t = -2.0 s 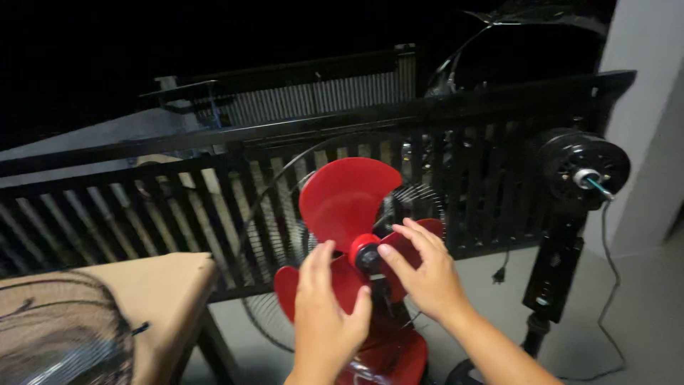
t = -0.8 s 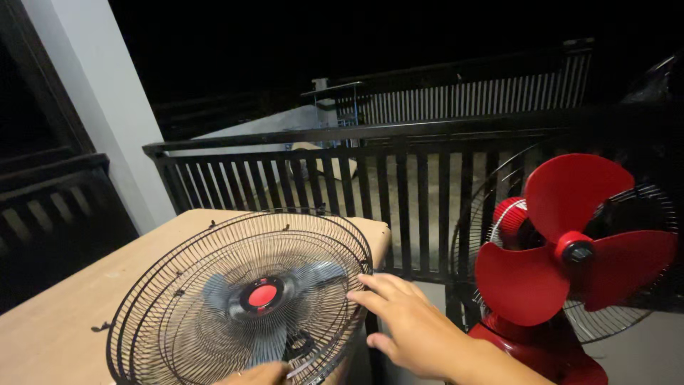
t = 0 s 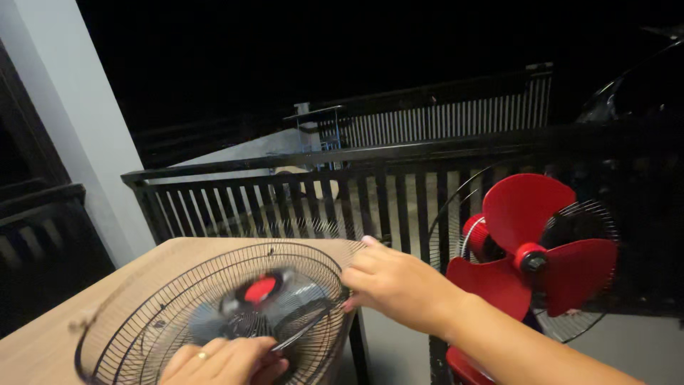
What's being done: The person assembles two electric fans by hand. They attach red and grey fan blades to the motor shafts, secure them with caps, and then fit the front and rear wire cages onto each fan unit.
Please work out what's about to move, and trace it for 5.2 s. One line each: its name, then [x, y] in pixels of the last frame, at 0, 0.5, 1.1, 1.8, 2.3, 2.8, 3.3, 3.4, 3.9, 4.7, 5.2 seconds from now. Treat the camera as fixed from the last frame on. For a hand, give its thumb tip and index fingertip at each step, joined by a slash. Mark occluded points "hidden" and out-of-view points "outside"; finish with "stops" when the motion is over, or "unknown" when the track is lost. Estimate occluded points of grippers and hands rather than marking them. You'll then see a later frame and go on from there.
wire front fan cage with red centre badge: [260, 290] [446, 269] [607, 278] [611, 341] [573, 329] [573, 314] [557, 299] [555, 299] [540, 300] [531, 311] [499, 310]
left hand: [273, 361]/[258, 351] [453, 349]/[442, 345] [466, 185]/[461, 191] [535, 179]/[539, 181] [578, 186]/[566, 191] [464, 226]/[469, 231] [458, 197]/[453, 198] [455, 193]/[451, 194] [448, 182]/[444, 186] [444, 195]/[443, 193] [447, 258]/[396, 227]
right hand: [347, 311]/[356, 288] outside outside outside [623, 256]/[617, 172] [618, 224]/[611, 190] [579, 195]/[561, 160] [577, 194]/[557, 161] [574, 191]/[560, 167] [576, 201]/[571, 172] [589, 240]/[619, 172]

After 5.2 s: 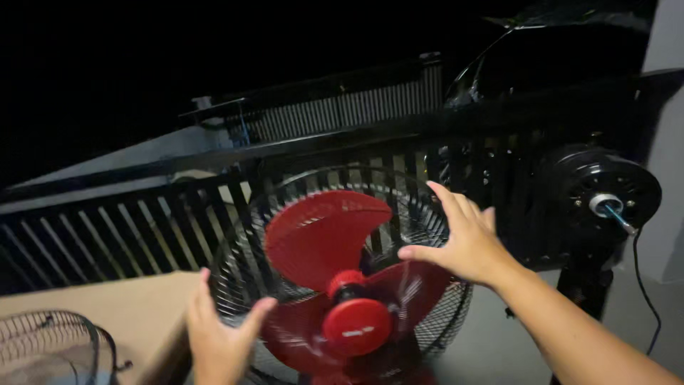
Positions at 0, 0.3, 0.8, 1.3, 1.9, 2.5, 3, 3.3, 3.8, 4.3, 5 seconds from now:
wire front fan cage with red centre badge: [357, 326] [344, 349] [355, 331] [364, 330] [359, 334] [354, 353] [354, 344] [350, 337] [334, 332] [340, 318] [350, 314]
left hand: [267, 298]/[201, 269] [260, 304]/[215, 268] [321, 284]/[275, 237] [436, 291]/[447, 200] [439, 289]/[450, 208] [445, 314]/[461, 242] [436, 367]/[468, 304] [446, 368]/[470, 300] [394, 355]/[404, 314] [253, 383]/[283, 370] [247, 375]/[296, 367]
right hand: [407, 258]/[432, 181] [414, 294]/[438, 219] [433, 275]/[468, 231] [436, 282]/[475, 233] [444, 284]/[471, 233] [461, 361]/[445, 355] [448, 375]/[456, 349] [436, 374]/[452, 349] [430, 356]/[467, 333] [268, 258]/[266, 185] [284, 253]/[293, 176]

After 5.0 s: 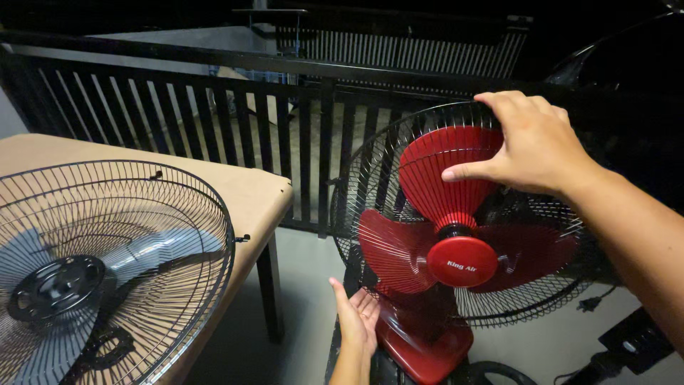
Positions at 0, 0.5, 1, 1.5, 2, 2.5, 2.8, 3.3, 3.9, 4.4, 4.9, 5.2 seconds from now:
wire front fan cage with red centre badge: [462, 261] [467, 273] [472, 280] [472, 282] [470, 278] [485, 285] [470, 271] stops
black wire rear fan cage with open hub: [58, 289] [58, 289] [58, 289] [58, 289] [58, 289] [58, 289] [58, 289] [58, 289] [58, 289] outside outside outside
left hand: [329, 285]/[366, 291] [331, 227]/[325, 221] [374, 200]/[337, 181] [387, 214]/[333, 184] [380, 210]/[332, 186] [483, 221]/[419, 147] [542, 250]/[481, 166] [448, 287]/[398, 197] outside outside outside outside
right hand: [449, 180]/[482, 94] [460, 185]/[501, 90] [460, 193]/[501, 93] [493, 207]/[520, 95] [498, 205]/[553, 101] [578, 249]/[668, 157] [604, 272]/outside [531, 270]/[560, 198] [186, 357]/[233, 265] [210, 315]/[232, 302] [229, 256]/[230, 235] [161, 349]/[169, 304]

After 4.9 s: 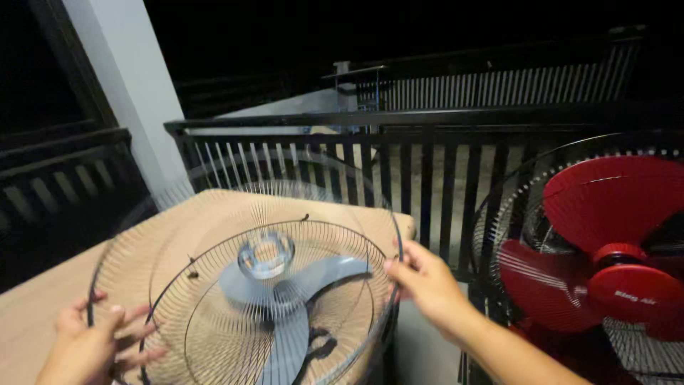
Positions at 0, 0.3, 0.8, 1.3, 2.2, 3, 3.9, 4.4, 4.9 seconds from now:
black wire rear fan cage with open hub: [266, 255] [217, 230] [230, 243] [386, 185] outside outside outside outside outside
black plastic ring lock nut: [320, 343] [320, 343] [343, 322] [655, 243] hidden hidden hidden hidden hidden
left hand: [112, 316]/[105, 305] [104, 321]/[77, 306] [145, 328]/[116, 315] [241, 246]/[257, 236] outside outside outside outside outside
right hand: [391, 263]/[386, 249] [344, 336]/[344, 302] [343, 339]/[351, 311] [596, 251]/[620, 237] unknown

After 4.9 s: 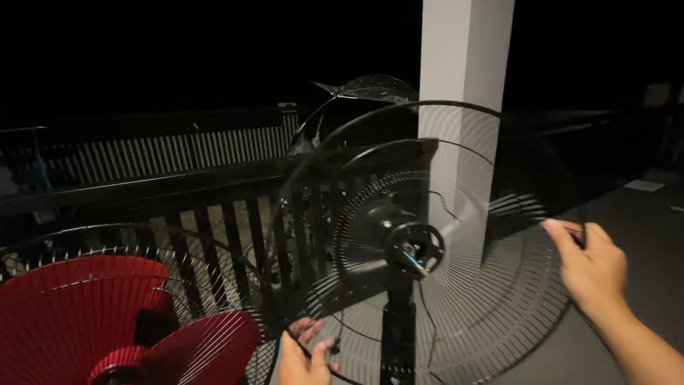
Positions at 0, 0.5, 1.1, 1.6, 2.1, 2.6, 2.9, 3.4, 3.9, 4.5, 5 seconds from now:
black wire rear fan cage with open hub: [415, 249] [416, 249] [407, 247] [406, 239] [406, 244] [416, 250] [417, 245] [414, 239] stops
left hand: [320, 341]/[304, 319] [311, 343]/[296, 325] [319, 357]/[294, 339] [312, 330]/[294, 314] [311, 348]/[280, 331] [426, 290]/[392, 220] [433, 288]/[402, 211] [430, 283]/[402, 205] [431, 290]/[403, 204] [417, 284]/[409, 197] [418, 277]/[409, 196]
right hand: [552, 224]/[560, 231] [554, 219]/[555, 220] [537, 207]/[539, 207] [537, 210]/[541, 212] [527, 207]/[536, 216] [534, 194]/[535, 204] [530, 180]/[534, 190] [528, 180]/[538, 191] [526, 186]/[540, 205] [530, 197]/[539, 214] [531, 192]/[543, 213]

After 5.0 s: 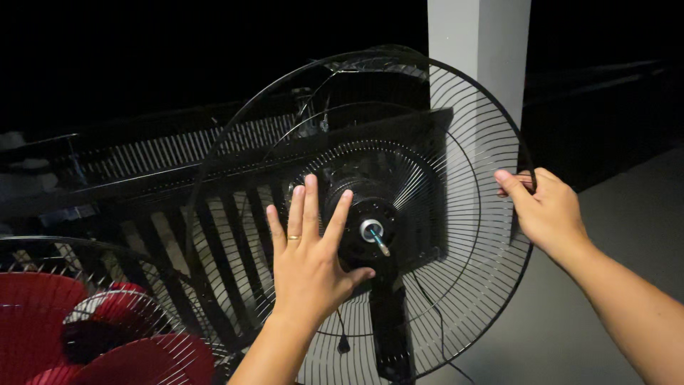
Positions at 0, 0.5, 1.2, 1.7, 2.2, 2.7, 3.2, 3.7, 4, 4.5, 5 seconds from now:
black wire rear fan cage with open hub: [371, 230] [370, 230] [368, 229] [365, 228] [362, 231] stops
black plastic ring lock nut: hidden [532, 187] [399, 255] [377, 237] [375, 239] [370, 241] [369, 238] [366, 240] [369, 236] [364, 240] [371, 237]
left hand: [370, 275]/[348, 191] [369, 270]/[360, 192] [371, 267]/[355, 193] [368, 258]/[355, 194] [362, 259]/[352, 197] [357, 259]/[351, 198] [359, 259]/[350, 198] [349, 257]/[351, 199] [355, 260]/[351, 200] [358, 263]/[351, 200] [362, 261]/[350, 198]
right hand: [501, 174]/[518, 196] [497, 181]/[523, 178] [386, 271]/[394, 233] [367, 251]/[384, 221] [362, 253]/[366, 219] [357, 261]/[371, 221] [362, 254]/[367, 215] [355, 256]/[369, 218] [358, 255]/[369, 214] [360, 257]/[365, 219] [365, 257]/[363, 218]

